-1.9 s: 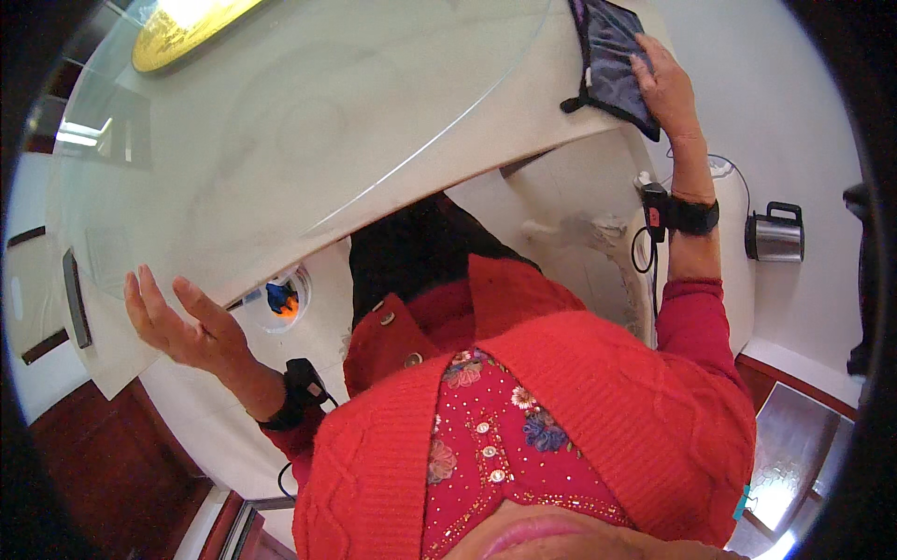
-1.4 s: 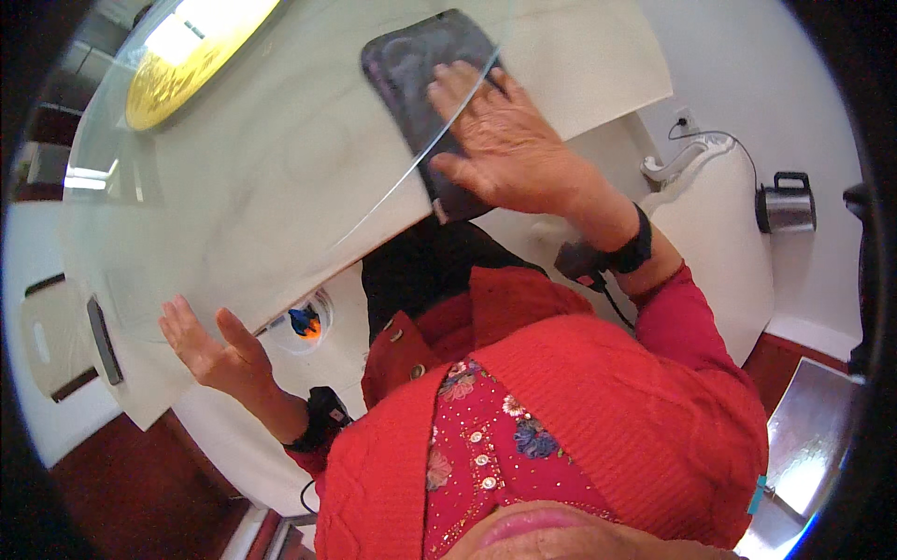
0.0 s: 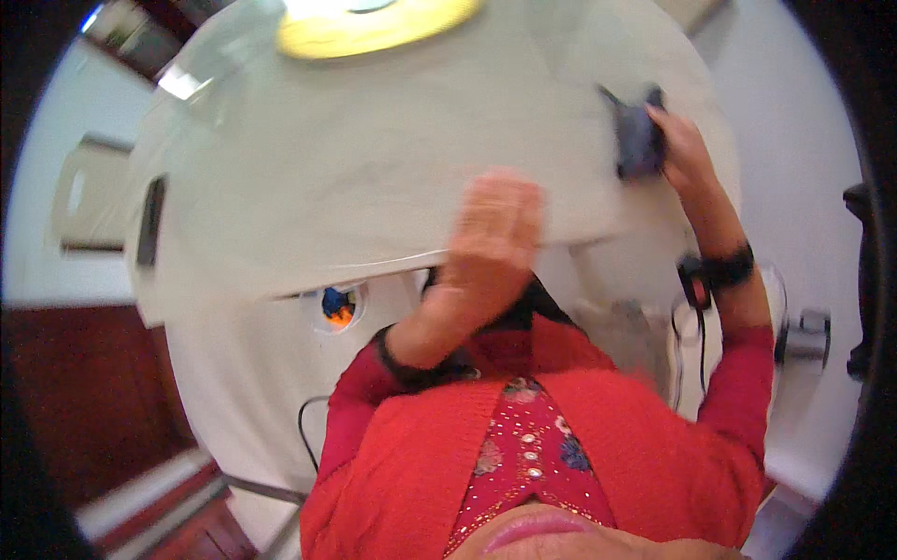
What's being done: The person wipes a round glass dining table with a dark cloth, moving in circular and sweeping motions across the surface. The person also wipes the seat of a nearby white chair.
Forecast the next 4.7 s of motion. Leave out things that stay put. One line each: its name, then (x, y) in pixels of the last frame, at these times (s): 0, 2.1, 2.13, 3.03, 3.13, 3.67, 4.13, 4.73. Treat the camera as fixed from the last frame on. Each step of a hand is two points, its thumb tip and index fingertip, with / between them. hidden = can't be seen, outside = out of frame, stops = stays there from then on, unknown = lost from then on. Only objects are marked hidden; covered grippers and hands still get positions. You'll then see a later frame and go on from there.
dark gray cleaning cloth: (638, 136) (605, 37) (606, 36) (537, 95) (601, 86) (486, 169) (593, 111) (654, 160)
left hand: (527, 241)/(543, 202) (268, 530)/(240, 538) (277, 527)/(245, 537) (295, 220)/(280, 198) (296, 215)/(283, 198) (320, 231)/(306, 202) (365, 232)/(368, 208) (361, 237)/(346, 211)
right hand: (651, 108)/(643, 116) (589, 46)/(578, 25) (593, 40)/(585, 22) (587, 142)/(543, 107) (637, 132)/(605, 97) (531, 226)/(501, 201) (619, 160)/(604, 119) (675, 172)/(677, 130)

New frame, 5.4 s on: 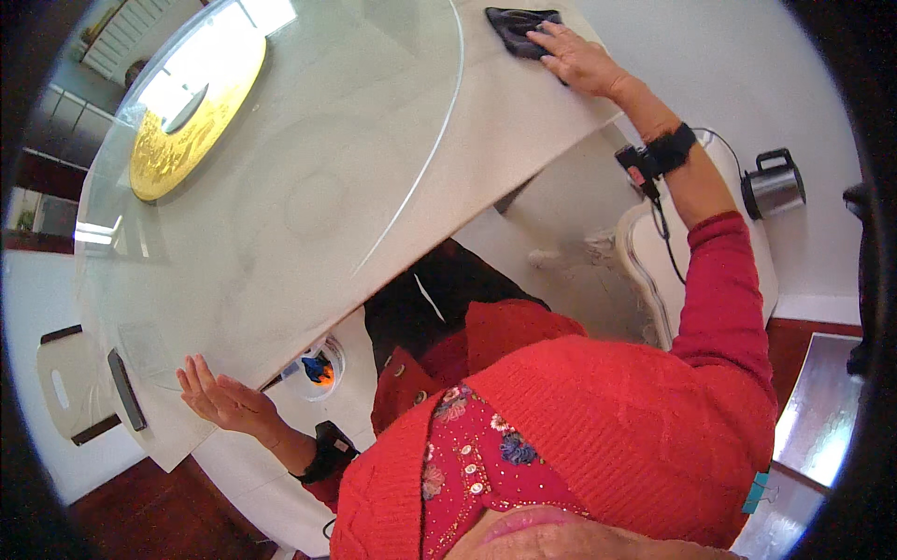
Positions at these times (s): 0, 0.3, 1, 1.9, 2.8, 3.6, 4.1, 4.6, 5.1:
dark gray cleaning cloth: (526, 32) outside outside (508, 124) (488, 125) (499, 113) (494, 116) (512, 106) (498, 109)
left hand: (216, 377)/(196, 356) (215, 399)/(181, 385) (210, 385)/(176, 375) (435, 272)/(440, 240) (486, 211)/(514, 158) (519, 205)/(523, 146) (518, 205)/(529, 149) (468, 240)/(473, 194) (457, 256)/(460, 213)
right hand: (542, 59)/(531, 33) (538, 18)/(530, 13) (466, 5)/outside (564, 82)/(542, 67) (539, 74)/(553, 65) (547, 86)/(534, 69) (518, 103)/(501, 71) (545, 82)/(553, 73) (509, 181)/(503, 146)

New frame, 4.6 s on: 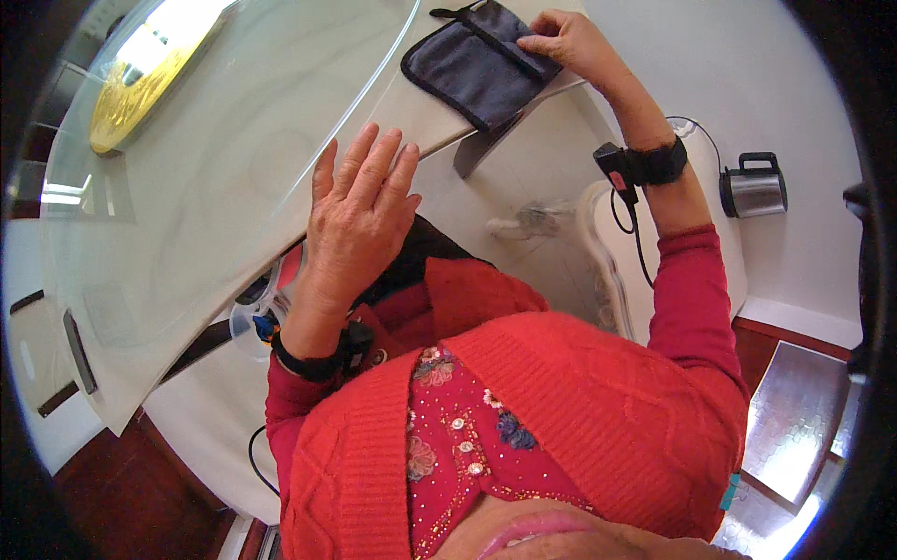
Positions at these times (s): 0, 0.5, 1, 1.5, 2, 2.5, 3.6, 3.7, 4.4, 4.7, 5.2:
dark gray cleaning cloth: (479, 66) (454, 68) (459, 79) (406, 107) (357, 136) (325, 160) (134, 346) (130, 344) (126, 362) stops
black smartphone: (80, 351) (80, 351) (80, 351) (80, 351) (80, 351) (80, 351) (80, 351) (80, 351) (83, 327) stops
left hand: (409, 196)/(416, 147) (396, 213)/(399, 166) (399, 216)/(403, 170) (504, 167)/(474, 96) (407, 204)/(413, 139) (432, 187)/(398, 124) (131, 347)/(109, 340) (127, 343)/(107, 338) (91, 324)/(69, 329) (89, 323)/(67, 325) (90, 323)/(62, 327)
right hand: (516, 42)/(527, 35) (457, 136)/(454, 98) (478, 77)/(467, 34) (499, 59)/(487, 39) (493, 52)/(490, 40) (507, 48)/(500, 37) (543, 44)/(539, 33) (544, 45)/(541, 33) (551, 51)/(549, 39) (556, 54)/(554, 44) (558, 55)/(555, 45)

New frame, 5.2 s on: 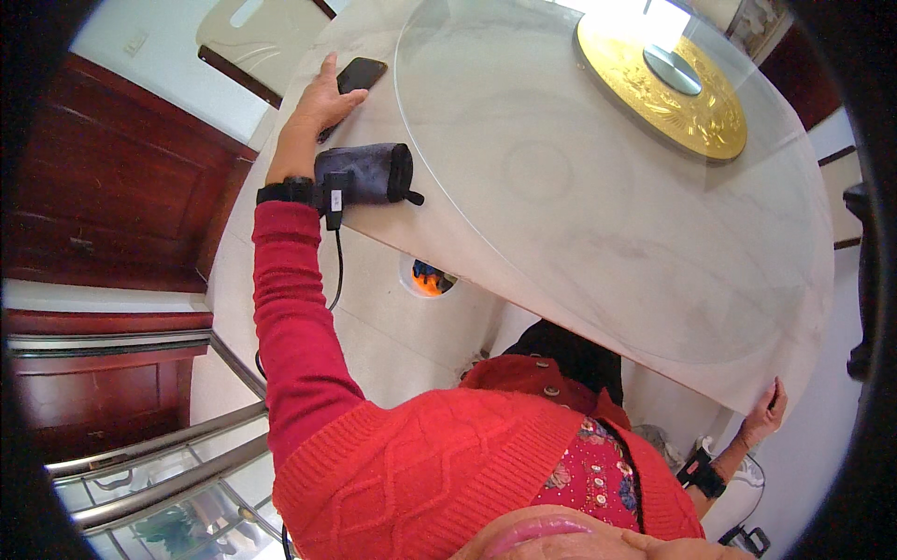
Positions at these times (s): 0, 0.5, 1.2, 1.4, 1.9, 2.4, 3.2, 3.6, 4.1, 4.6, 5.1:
dark gray cleaning cloth: (367, 174) (383, 175) (414, 183) (397, 183) (331, 151) (366, 196) (622, 393) (606, 383) (699, 538) (675, 519) outside
left hand: (363, 94)/(330, 54) (370, 169)/(359, 144) (412, 202)/(404, 166) (389, 198)/(377, 170) (316, 159)/(308, 146) (376, 227)/(358, 188) (607, 391)/(633, 374) (591, 393)/(616, 375) (635, 410)/(650, 410) (735, 404)/(760, 394) (723, 366)/(756, 353)
right hand: (774, 387)/(778, 379) (775, 388)/(780, 381) (777, 388)/(783, 381) (779, 389)/(784, 383) (778, 390)/(783, 384) (769, 375)/(775, 370) (617, 454)/(654, 394) (620, 408)/(621, 388) (689, 547)/(701, 547) (661, 519)/(677, 518) outside

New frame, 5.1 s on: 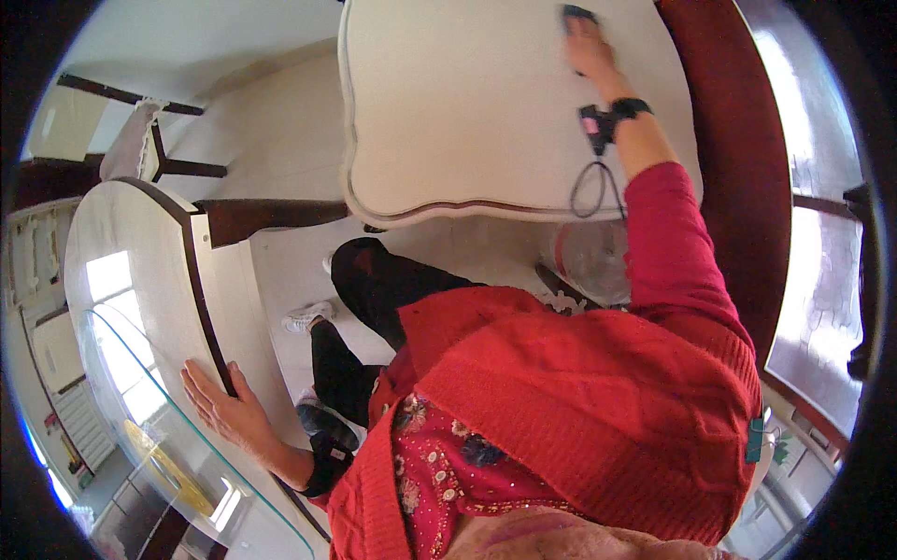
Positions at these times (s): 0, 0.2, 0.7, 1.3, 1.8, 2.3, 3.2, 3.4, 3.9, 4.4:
dark gray cleaning cloth: (579, 21) (668, 71) outside (374, 14) (361, 140) (645, 122) (391, 112) (393, 133) (558, 108) (666, 97)
left hand: (225, 367)/(186, 360) (227, 365)/(189, 363) (231, 374)/(193, 374) (231, 362)/(192, 363) (220, 344)/(183, 343) unknown
right hand: (570, 40)/(573, 23) (651, 68)/(665, 61) outside (372, 27)/outside (376, 181)/(356, 150) (622, 134)/(636, 117) (405, 149)/(386, 118) (414, 165)/(387, 140) (556, 141)/(555, 112) (633, 82)/(661, 85)

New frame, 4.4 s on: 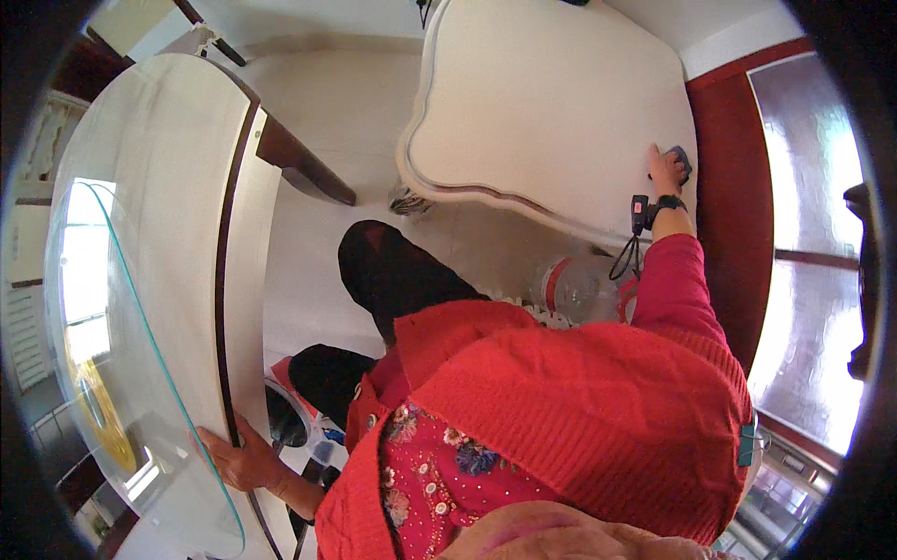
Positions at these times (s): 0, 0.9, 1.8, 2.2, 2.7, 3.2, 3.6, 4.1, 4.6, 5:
dark gray cleaning cloth: (677, 164) outside (425, 102) (309, 157) (186, 449) (186, 449) (177, 433) (211, 523) (241, 528) (252, 519)
left hand: (226, 414)/(194, 425) (246, 439)/(211, 449) (246, 398)/(208, 405) (255, 517)/(244, 526) (243, 524)/(229, 533) (213, 486)/(180, 490) (191, 408)/(157, 416) (213, 523)/(200, 530) (244, 532)/(227, 531) (261, 518)/(239, 524)
right hand: (652, 145)/(675, 154) outside (442, 116)/(422, 104) (317, 126)/(304, 111) (156, 345)/(128, 324) (192, 208)/(186, 184) (189, 228)/(183, 205) (193, 200)/(187, 186) (198, 181)/(192, 170) (199, 176)/(192, 163)

